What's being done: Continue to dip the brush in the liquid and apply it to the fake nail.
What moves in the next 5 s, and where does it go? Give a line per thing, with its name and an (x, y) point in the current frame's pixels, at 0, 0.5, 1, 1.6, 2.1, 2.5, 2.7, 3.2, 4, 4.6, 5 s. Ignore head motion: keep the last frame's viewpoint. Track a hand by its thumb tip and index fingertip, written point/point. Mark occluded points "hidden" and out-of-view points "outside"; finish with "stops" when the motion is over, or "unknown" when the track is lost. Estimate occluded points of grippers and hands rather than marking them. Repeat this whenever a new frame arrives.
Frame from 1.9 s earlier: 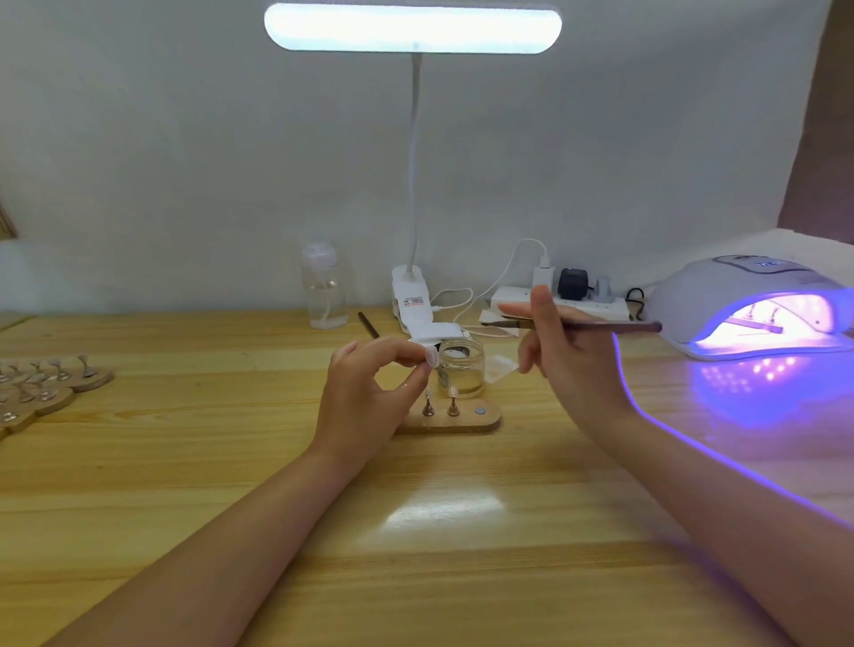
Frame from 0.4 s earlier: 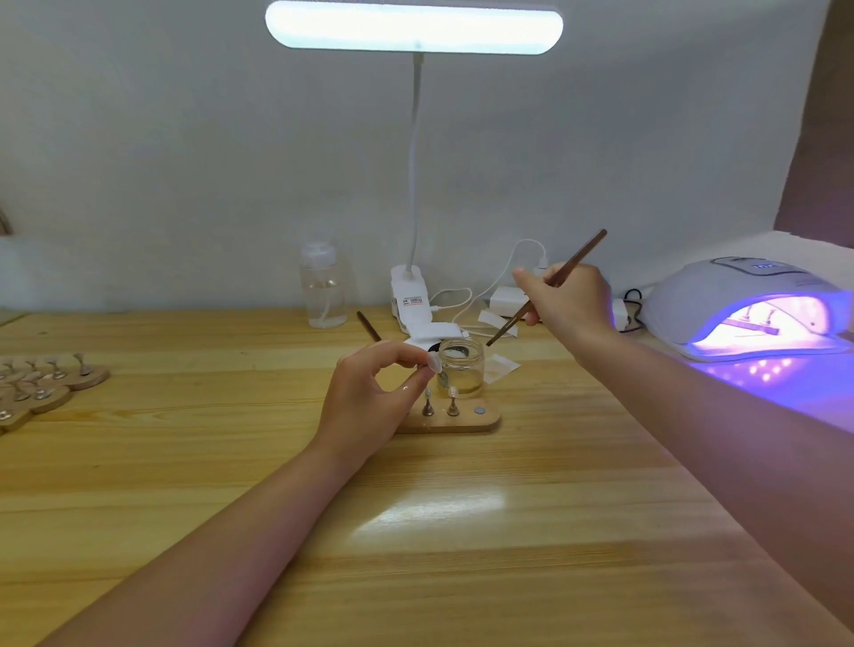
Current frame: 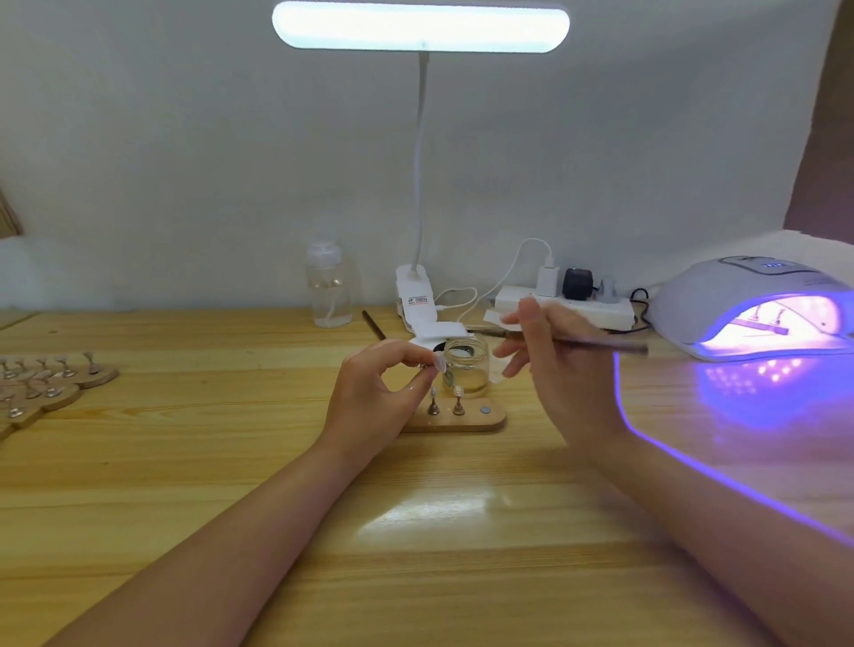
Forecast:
brown-handled nail brush: (560, 339) (536, 390) (541, 388) (541, 379) (549, 376) (553, 376) (540, 383) (537, 387) (522, 402) (530, 399) (525, 396)
left hand: (437, 369)/(447, 362) (432, 371)/(441, 357) (437, 372)/(443, 358) (440, 371)/(448, 361) (438, 370)/(448, 359) (439, 370)/(441, 364) (435, 367)/(430, 368) (433, 370)/(431, 369) (434, 362)/(431, 361) stops
right hand: (521, 298)/(502, 318) (501, 339)/(466, 357) (505, 330)/(469, 361) (508, 321)/(469, 355) (515, 313)/(475, 358) (525, 314)/(482, 350) (510, 328)/(472, 357) (508, 331)/(463, 370) (477, 357)/(461, 364) (498, 345)/(467, 378) (491, 340)/(460, 372)

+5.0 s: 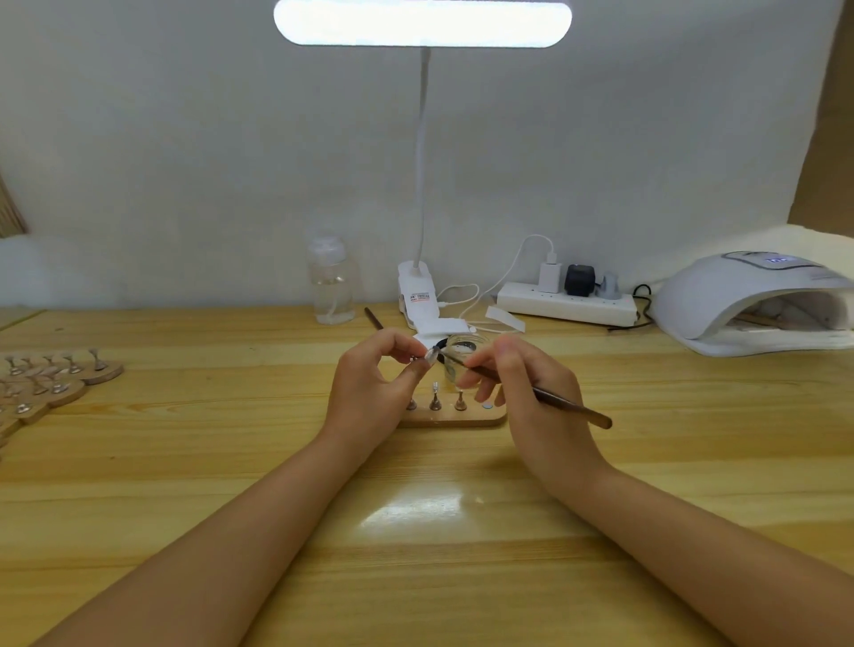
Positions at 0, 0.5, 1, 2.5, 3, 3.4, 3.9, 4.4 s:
left hand: (431, 357)/(428, 357) (429, 359)/(427, 358) (431, 359)/(430, 358) (446, 367)/(447, 359) (437, 362)/(443, 358) (436, 365)/(442, 355) (443, 366)/(446, 351) (440, 367)/(443, 360)
right hand: (492, 334)/(461, 366) (487, 339)/(460, 370) (479, 343)/(457, 371) (504, 333)/(473, 369) (495, 343)/(465, 380) stops

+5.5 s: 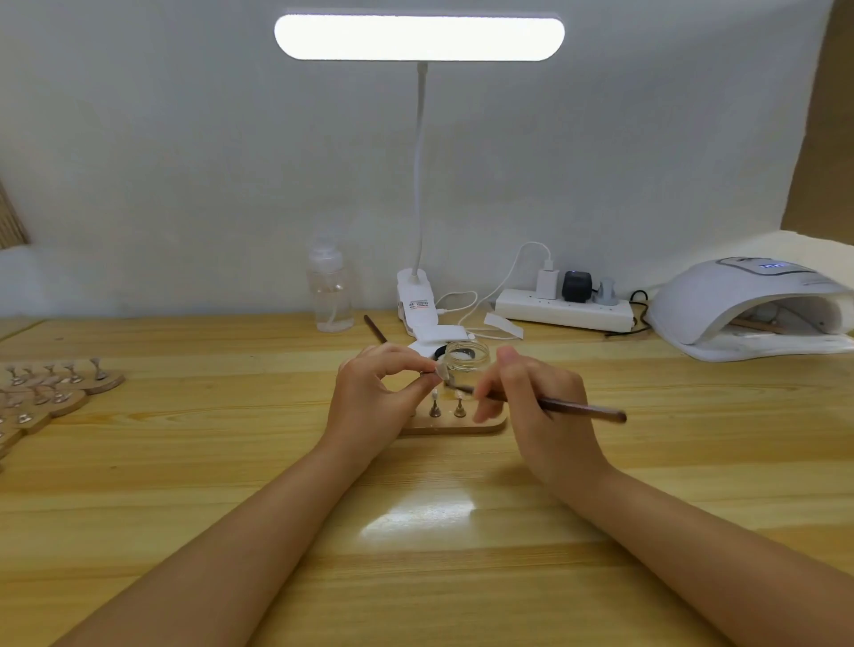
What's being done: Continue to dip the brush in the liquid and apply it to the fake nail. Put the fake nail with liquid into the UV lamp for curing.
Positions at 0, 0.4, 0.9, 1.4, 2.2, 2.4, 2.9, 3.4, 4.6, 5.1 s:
brown-handled nail brush: (538, 402) (507, 385) (525, 385) (527, 405) (506, 391) stops
fake nail on metal peg: (440, 370) (444, 371) (472, 376) (486, 403) (505, 368) (533, 346) (765, 323) (798, 313) (772, 310) (775, 315)
wooden nail holder strip: (440, 420) (440, 420) (440, 420) (439, 418) (456, 381) (484, 363) (728, 341) (772, 332) (753, 327) (753, 333)
wooden nail holder strip: (754, 326) (754, 326) (754, 326) (754, 326) (754, 326) (754, 326) (754, 326) hidden outside outside
left hand: (441, 377)/(447, 364) (451, 381)/(453, 365) (464, 397)/(453, 338) (434, 432)/(434, 370) (447, 401)/(436, 345) (479, 383)/(460, 326) (741, 343)/(687, 313) (792, 341)/(748, 315) (781, 328)/(720, 312) (771, 337)/(721, 317)
right hand: (505, 346)/(471, 396) (444, 386)/(462, 350) (467, 372)/(479, 347) (477, 399)/(481, 381) (529, 386)/(493, 359) (548, 374)/(526, 340) (779, 372)/(757, 358) (826, 339)/(817, 332) outside outside

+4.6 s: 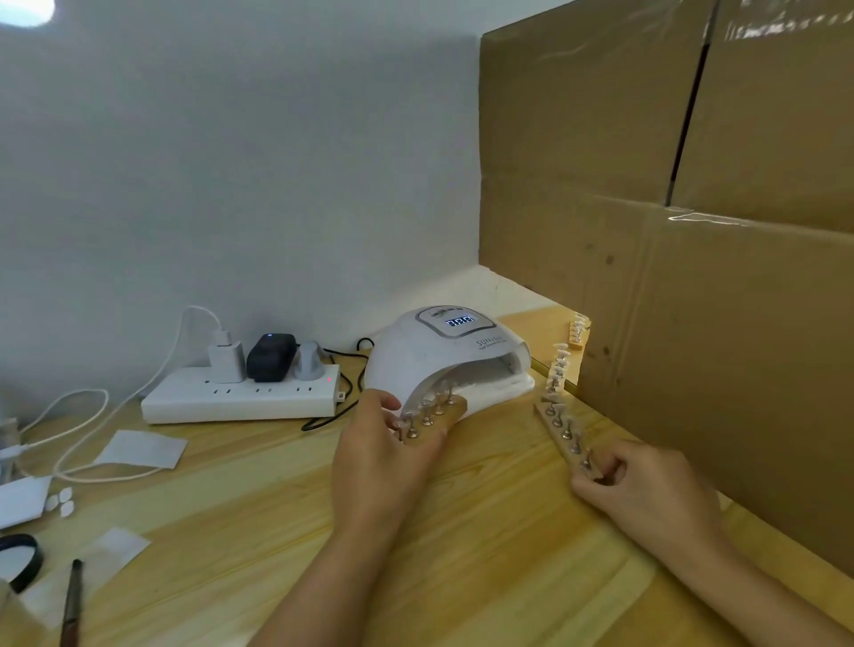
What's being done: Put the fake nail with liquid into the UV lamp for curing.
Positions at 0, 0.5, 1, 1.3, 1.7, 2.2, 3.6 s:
fake nail on metal peg: (448, 394) (454, 395) (459, 394) (460, 397) (461, 397) (492, 404) hidden
wooden nail holder strip: (430, 422) (434, 425) (439, 421) (439, 424) (438, 425) (455, 426) hidden
wooden nail holder strip: (567, 436) (558, 388) (561, 374) (573, 364) stops
wooden nail holder strip: (558, 368) (546, 341) (545, 332) stops
left hand: (455, 417)/(404, 398) (452, 423)/(406, 402) (454, 428)/(416, 409) (453, 432)/(416, 412) (452, 433)/(415, 406) (465, 441)/(431, 409) (419, 405)/(408, 376)
right hand: (568, 467)/(601, 489) (557, 398)/(580, 421) (553, 385)/(574, 408) (534, 374)/(562, 395) (560, 376)/(555, 383) (497, 401)/(495, 416) (497, 366)/(488, 364)

